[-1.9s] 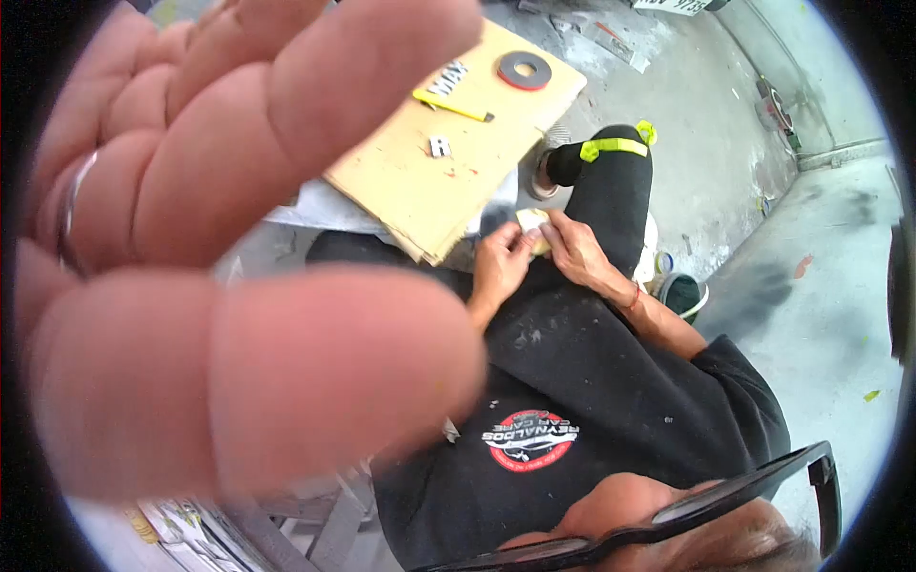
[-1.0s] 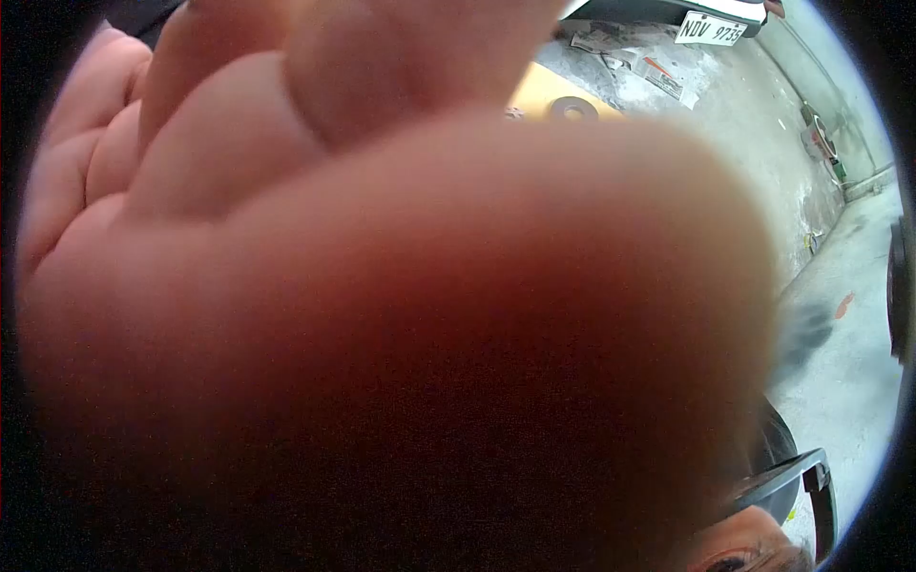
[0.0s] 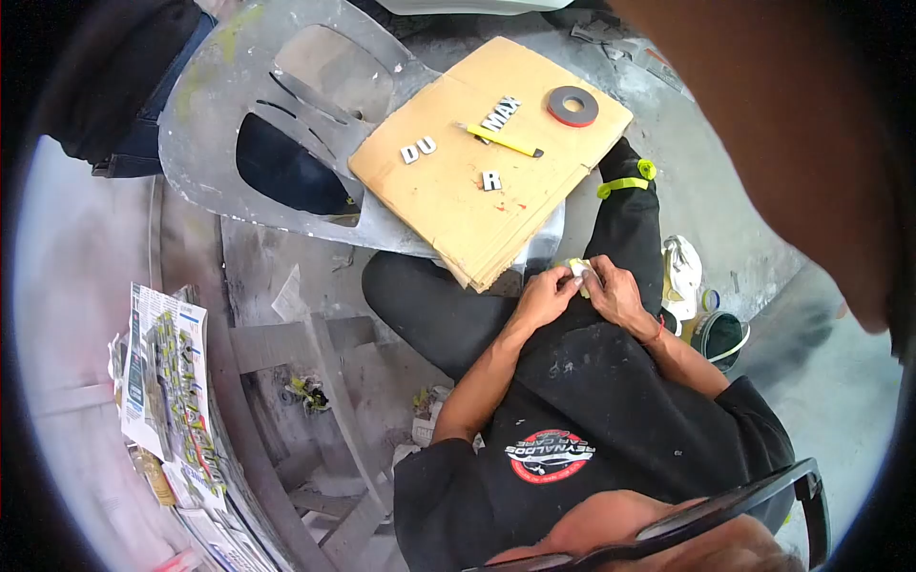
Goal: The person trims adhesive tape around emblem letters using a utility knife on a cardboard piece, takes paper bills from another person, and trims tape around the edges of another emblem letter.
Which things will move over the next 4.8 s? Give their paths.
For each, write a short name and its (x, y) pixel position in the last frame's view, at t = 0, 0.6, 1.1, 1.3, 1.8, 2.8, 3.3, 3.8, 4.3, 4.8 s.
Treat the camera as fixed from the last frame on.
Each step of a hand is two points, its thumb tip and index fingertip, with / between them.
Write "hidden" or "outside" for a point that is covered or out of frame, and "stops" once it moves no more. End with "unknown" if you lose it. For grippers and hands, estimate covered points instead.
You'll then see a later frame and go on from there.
left hand: (579, 285)/(572, 276) outside outside/(122, 511) unknown
right hand: (588, 277)/(592, 272) (592, 281)/(576, 261) (590, 284)/(575, 267) (590, 279)/(575, 261) (590, 278)/(575, 261) (590, 282)/(575, 264) (590, 280)/(575, 264) (584, 284)/(570, 265) (590, 295)/(573, 275) (602, 292)/(589, 267)

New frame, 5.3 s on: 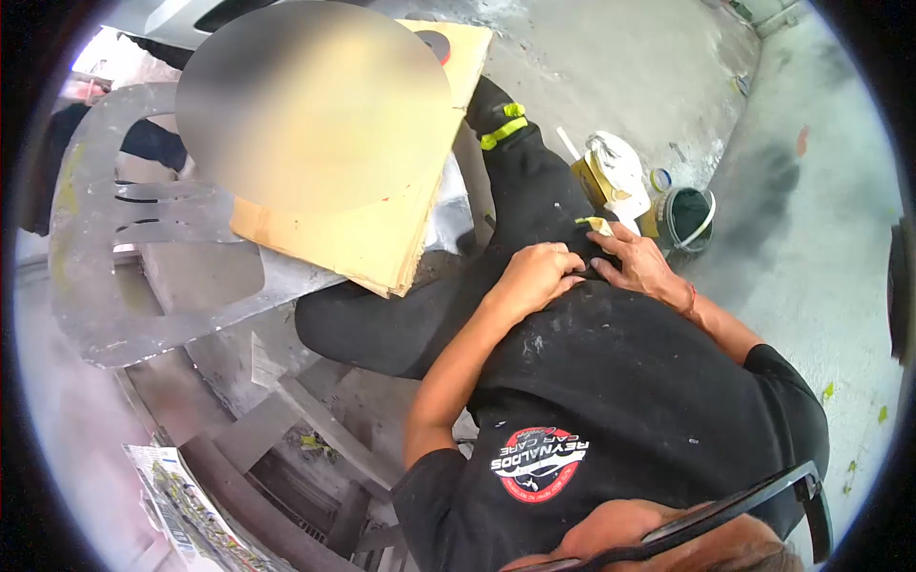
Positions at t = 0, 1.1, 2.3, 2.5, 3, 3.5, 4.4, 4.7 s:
folded paper bills: (600, 227) hidden hidden (642, 228) (635, 251) (627, 275) hidden hidden
left hand: (579, 281)/(575, 269) (581, 283)/(579, 278) (585, 271)/(578, 266) (588, 276)/(587, 261) (587, 255)/(581, 256) (616, 199)/(605, 197) (641, 242)/(633, 239) (643, 251)/(633, 244)
right hand: (602, 258)/(591, 239) (621, 292)/(645, 290) (615, 245)/(620, 250) (623, 222)/(623, 229) (600, 193)/(607, 194) (637, 281)/(624, 261) (606, 260)/(611, 254) (584, 255)/(579, 250)

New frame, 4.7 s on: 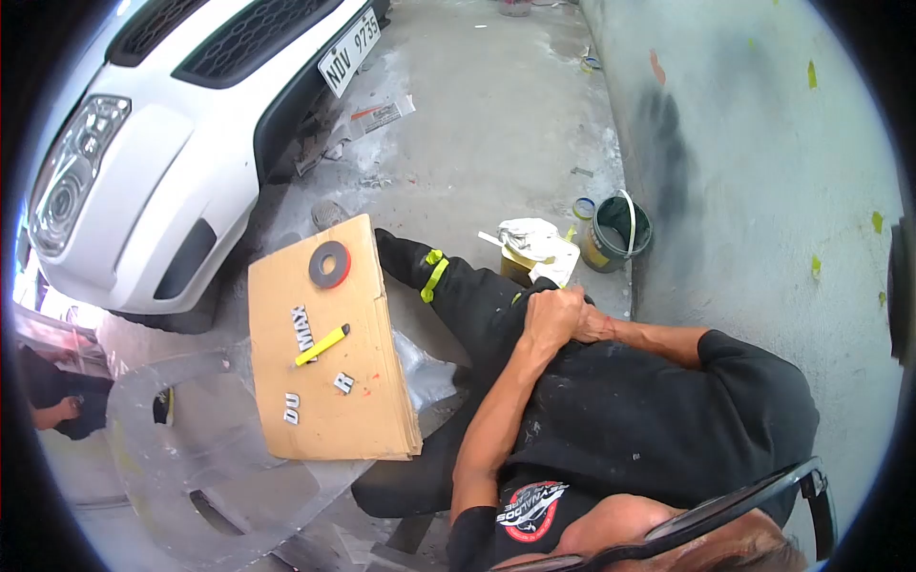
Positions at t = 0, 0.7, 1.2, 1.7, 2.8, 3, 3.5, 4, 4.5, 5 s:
gray plastic chair: (236, 443) (236, 443) (236, 443) (236, 443) (206, 449) (214, 465) (244, 500) (227, 468) stops
brown cardboard sheet: (329, 346) (329, 346) (329, 346) (329, 346) (332, 363) (336, 366) (367, 389) stops
yellow utility knife: (322, 345) (322, 345) (322, 345) (322, 345) (322, 345) (322, 345) (322, 345) (340, 399) (344, 377) (350, 381)
chrome emblem letter R: (343, 383) (343, 383) (343, 383) (343, 383) (343, 383) (343, 383) (343, 383) (370, 428) (361, 436) (349, 446)
left hand: (580, 302)/(570, 303) (587, 305)/(578, 306) (576, 311)/(570, 309) (549, 365)/(547, 358) (290, 507)/(283, 511) (312, 518)/(299, 518) (337, 503)/(321, 517) (383, 438)/(364, 429) (368, 444)/(352, 446) (349, 451)/(345, 451)
right hand: (554, 326)/(549, 324) (554, 341)/(541, 328) (550, 334)/(538, 325) (477, 242)/(482, 237) (314, 281)/(306, 260) (311, 286)/(298, 281) (325, 313)/(303, 288) (350, 402)/(326, 389) (353, 368)/(349, 370) (360, 370)/(352, 373)

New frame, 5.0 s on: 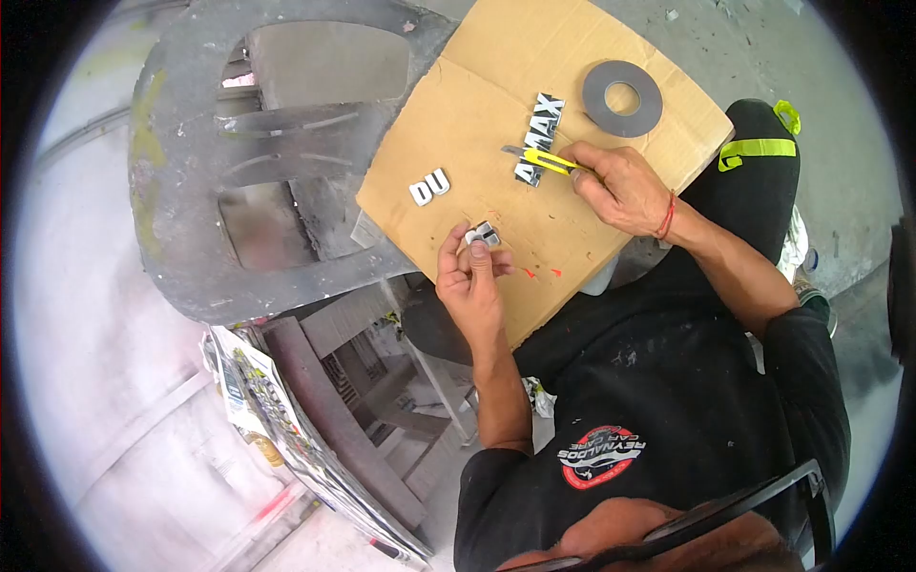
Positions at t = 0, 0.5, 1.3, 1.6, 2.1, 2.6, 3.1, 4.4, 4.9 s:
yellow utility knife: (552, 163) (553, 163) (554, 162) (554, 160) (583, 227) (568, 248) (562, 248) stops
chrome emblem letter R: (482, 236) (493, 230) (550, 246) (551, 246) (538, 244) (533, 238) (538, 235) stops
left hand: (477, 241)/(468, 224) (496, 248)/(490, 230) (543, 267)/(534, 244) (549, 266)/(528, 243) (523, 258)/(513, 228) (529, 259)/(516, 229) (535, 254)/(528, 229) (536, 253)/(527, 224) (538, 249)/(528, 221)
right hand: (582, 177)/(566, 163) (582, 177)/(562, 162) (580, 178)/(564, 162) (579, 178)/(565, 164) (618, 244)/(591, 221) (609, 273)/(569, 242) (595, 285)/(561, 250) (600, 278)/(561, 247) (588, 282)/(560, 244)

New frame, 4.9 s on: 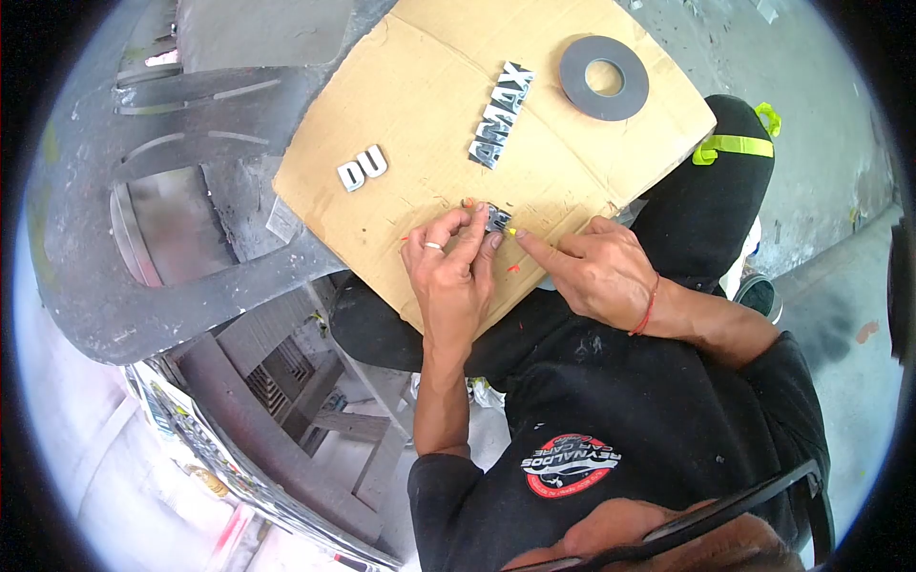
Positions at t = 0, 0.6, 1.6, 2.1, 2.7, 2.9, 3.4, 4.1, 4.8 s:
yellow utility knife: (524, 237) (546, 244) (546, 237) (539, 230) (562, 238) (549, 232) (540, 225) (559, 226) (534, 222)
right hand: (554, 278)/(524, 236) (576, 283)/(538, 244) (572, 266)/(526, 236) (567, 263)/(522, 229) (586, 262)/(540, 231) (574, 258)/(524, 231) (568, 255)/(521, 225) (588, 259)/(543, 223) (558, 253)/(517, 222)

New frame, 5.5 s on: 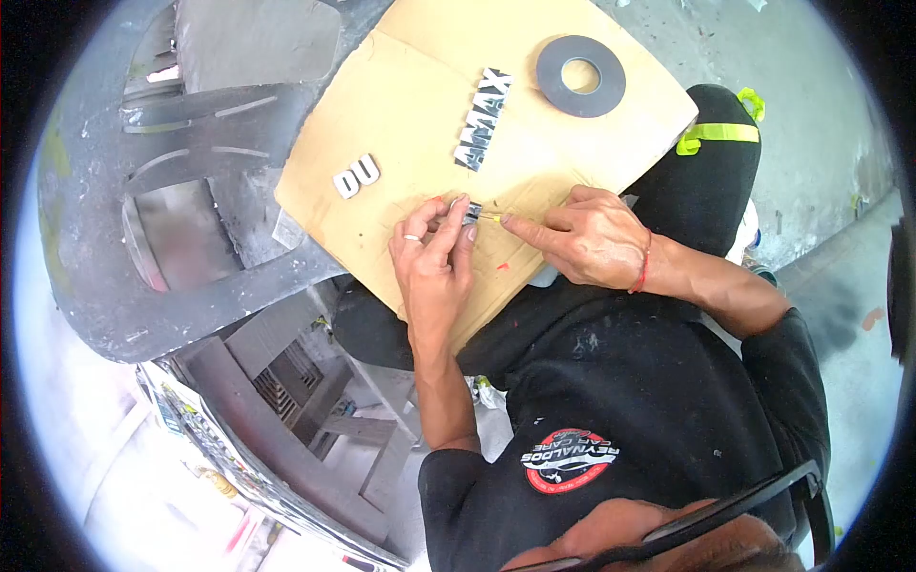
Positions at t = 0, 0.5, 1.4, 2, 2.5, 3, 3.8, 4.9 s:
yellow utility knife: (520, 222) (506, 221) (535, 227) (565, 266) (567, 171) (567, 172) (581, 171) (557, 191)
chrome emblem letter R: (468, 213) (470, 212) (447, 210) (442, 209) (442, 209) (442, 209) (445, 210) (470, 207)
left hand: (469, 233)/(463, 201) (469, 232)/(463, 197) (451, 226)/(441, 195) (513, 272)/(512, 252) (489, 221)/(495, 200) (498, 289)/(503, 270) (441, 231)/(437, 195) (474, 220)/(456, 197)
right hand: (554, 254)/(508, 221) (536, 260)/(495, 224) (573, 247)/(529, 218) (597, 274)/(553, 255) (596, 197)/(564, 159) (595, 198)/(566, 160) (606, 194)/(576, 155) (591, 226)/(557, 172)

